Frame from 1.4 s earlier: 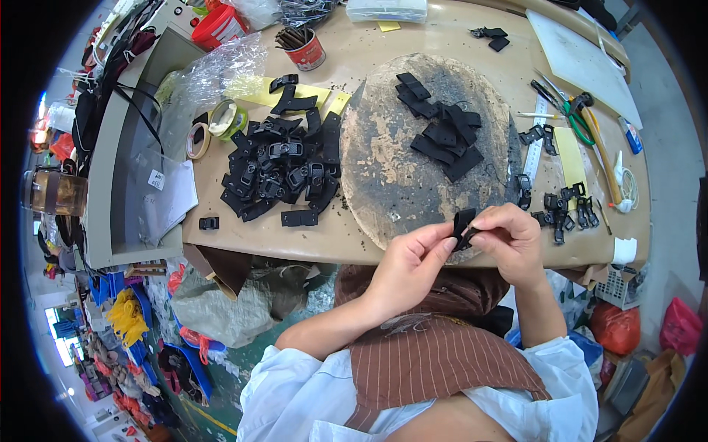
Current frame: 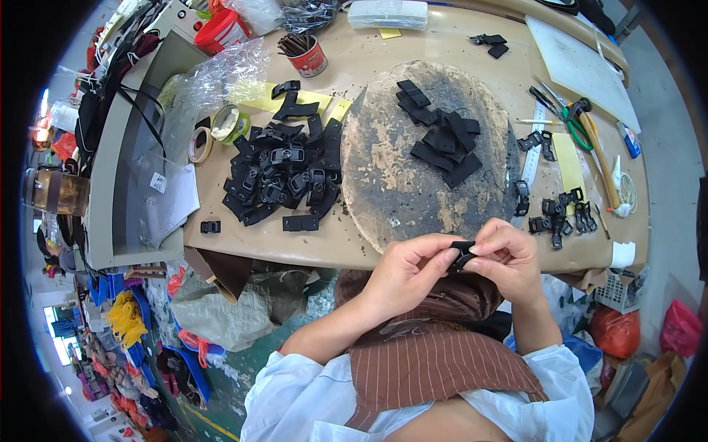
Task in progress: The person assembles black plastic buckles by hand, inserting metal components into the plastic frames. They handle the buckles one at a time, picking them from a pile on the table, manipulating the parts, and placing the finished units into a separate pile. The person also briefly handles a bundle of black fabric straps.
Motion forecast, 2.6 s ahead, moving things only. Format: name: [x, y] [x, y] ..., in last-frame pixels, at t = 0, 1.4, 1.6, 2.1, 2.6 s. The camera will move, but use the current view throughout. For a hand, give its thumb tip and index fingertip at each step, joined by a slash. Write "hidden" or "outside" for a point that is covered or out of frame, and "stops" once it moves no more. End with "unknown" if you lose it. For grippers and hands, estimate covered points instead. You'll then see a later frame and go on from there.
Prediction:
black plastic buckle with fabric straps: [462, 254] [463, 241] [457, 237] [448, 241] hidden
left hand: [449, 254]/[461, 243] [445, 250]/[444, 241] [440, 252]/[440, 242] [427, 244]/[430, 234] [286, 174]/[265, 167]
right hand: [470, 267]/[477, 254] [481, 232]/[475, 230] [479, 231]/[470, 227] [471, 242]/[465, 241] [535, 136]/[542, 127]

